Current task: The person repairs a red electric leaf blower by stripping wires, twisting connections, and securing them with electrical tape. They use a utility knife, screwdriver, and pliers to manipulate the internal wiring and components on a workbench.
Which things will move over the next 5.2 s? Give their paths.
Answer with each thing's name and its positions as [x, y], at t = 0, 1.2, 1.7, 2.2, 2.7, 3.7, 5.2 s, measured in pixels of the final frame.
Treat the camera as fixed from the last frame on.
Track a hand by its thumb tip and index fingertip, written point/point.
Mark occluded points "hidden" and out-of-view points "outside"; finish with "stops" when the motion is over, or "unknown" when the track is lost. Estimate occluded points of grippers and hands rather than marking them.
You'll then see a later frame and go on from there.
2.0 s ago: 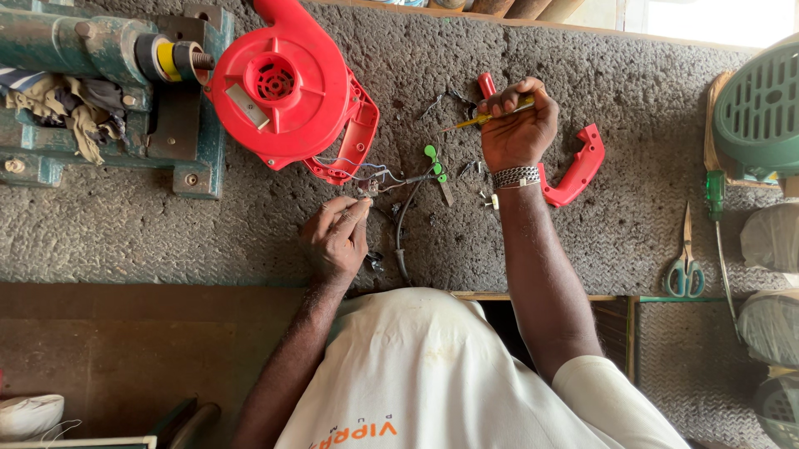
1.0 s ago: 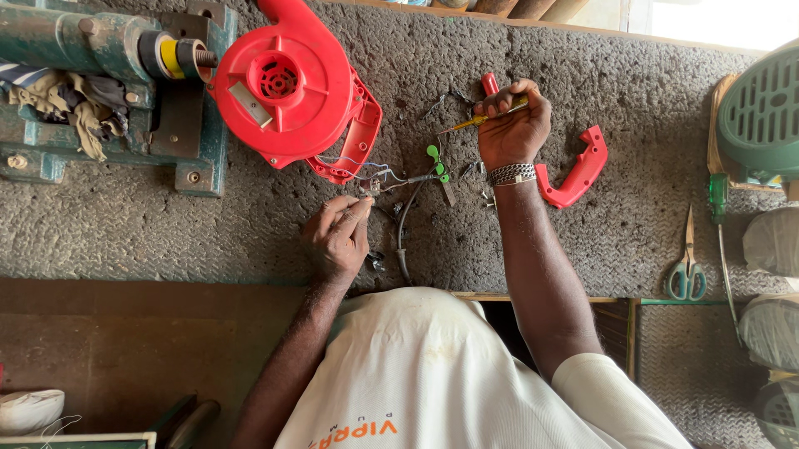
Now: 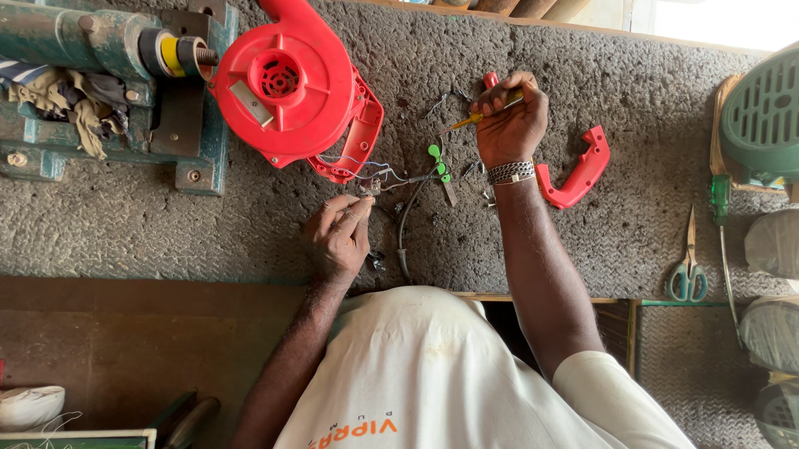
right hand: [531, 84]/[512, 85] [516, 79]/[499, 81] [515, 79]/[498, 82] [510, 79]/[493, 83] [511, 78]/[494, 82] [518, 70]/[495, 70] [522, 67]/[511, 81]

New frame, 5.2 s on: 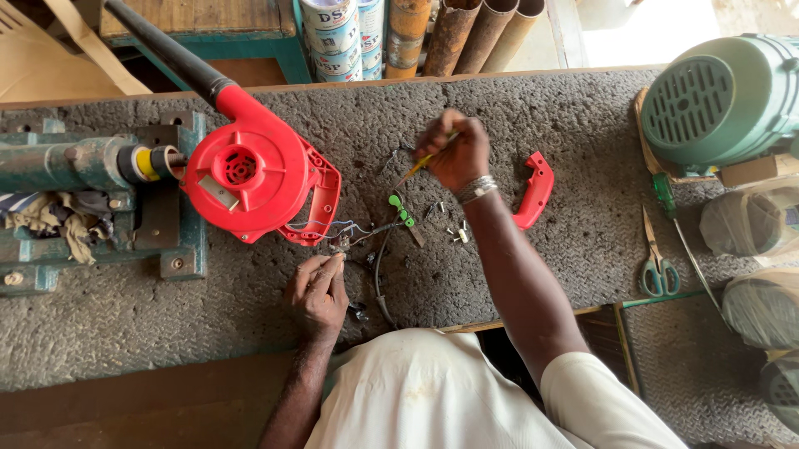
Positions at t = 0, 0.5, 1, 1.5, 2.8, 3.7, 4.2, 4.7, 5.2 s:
yellow tester screwdriver: [428, 157] [455, 177] [453, 180] [454, 176] [491, 234] [488, 248] [493, 233] [393, 230] [397, 222]
left hand: [340, 260]/[337, 253] [342, 262]/[338, 253] [341, 262]/[338, 254] [342, 260]/[339, 252] [349, 261]/[335, 250] [340, 265]/[328, 265] [359, 273]/[352, 265] stops
right hand: [455, 118]/[448, 131] [490, 131]/[483, 143] [486, 133]/[480, 145] [486, 135]/[474, 141] [530, 193]/[521, 205] [527, 204]/[511, 216] [559, 212]/[542, 225] [448, 211]/[436, 217] [449, 203]/[434, 200]

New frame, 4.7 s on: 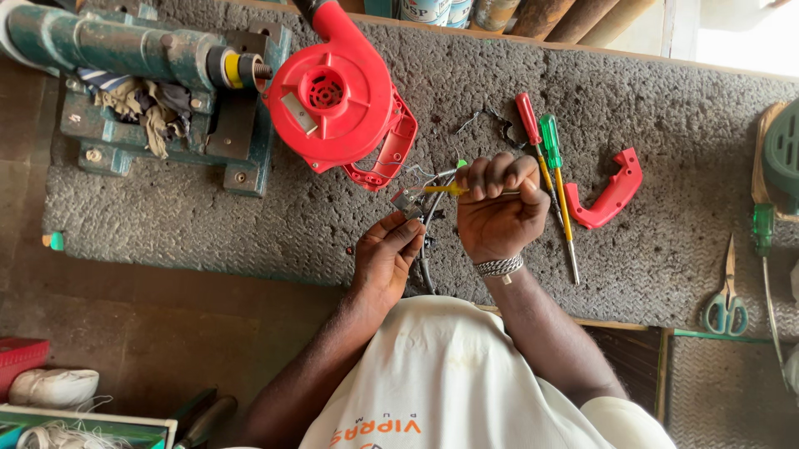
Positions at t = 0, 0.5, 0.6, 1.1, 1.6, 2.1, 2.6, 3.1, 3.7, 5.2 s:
yellow tester screwdriver: [462, 190] [466, 183] [466, 184] [466, 185] [469, 190] [464, 192] [494, 194] [506, 240] [491, 241] [500, 247]
small wired trigger switch: [406, 202] [406, 201] [406, 200] [406, 201] [403, 199] [402, 201] [391, 198] [384, 198] [387, 199] [406, 206]
left hand: [411, 227]/[406, 218] [411, 226]/[406, 217] [411, 225]/[406, 216] [411, 224]/[406, 215] [409, 223]/[404, 215] [408, 224]/[402, 214] [399, 222]/[395, 211] [390, 220]/[387, 212] [392, 221]/[389, 213] [421, 225]/[418, 221]
right hand: [527, 182]/[511, 185] [527, 174]/[512, 167] [526, 175]/[511, 166] [529, 177]/[514, 170] [534, 184]/[516, 178] [527, 186]/[511, 180] [563, 194]/[544, 191] [534, 201]/[520, 202] [490, 200]/[480, 200] [506, 204]/[497, 209]

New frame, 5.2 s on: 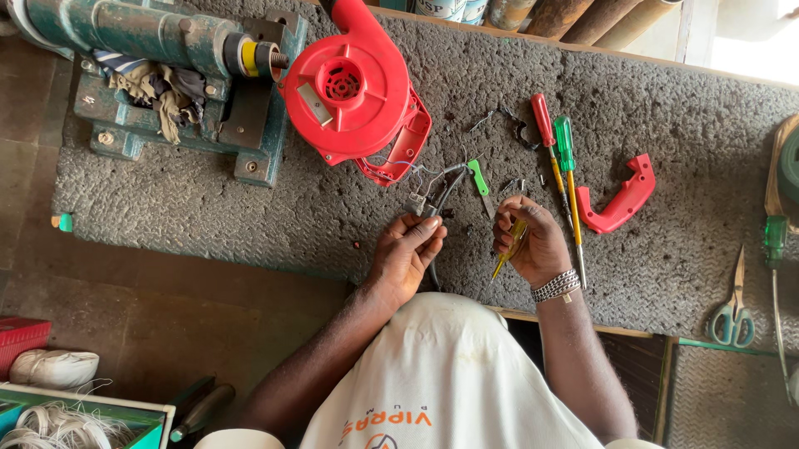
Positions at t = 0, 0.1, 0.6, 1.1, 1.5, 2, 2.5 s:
yellow tester screwdriver: [509, 248] [508, 248] [497, 254] [498, 254] [499, 254] [496, 254] [484, 260]
right hand: [517, 205]/[508, 210] [514, 206]/[506, 212] [486, 219]/[483, 219] [485, 219]/[480, 221] [490, 213]/[483, 220] [488, 216]/[479, 221] [465, 223]/[460, 222]

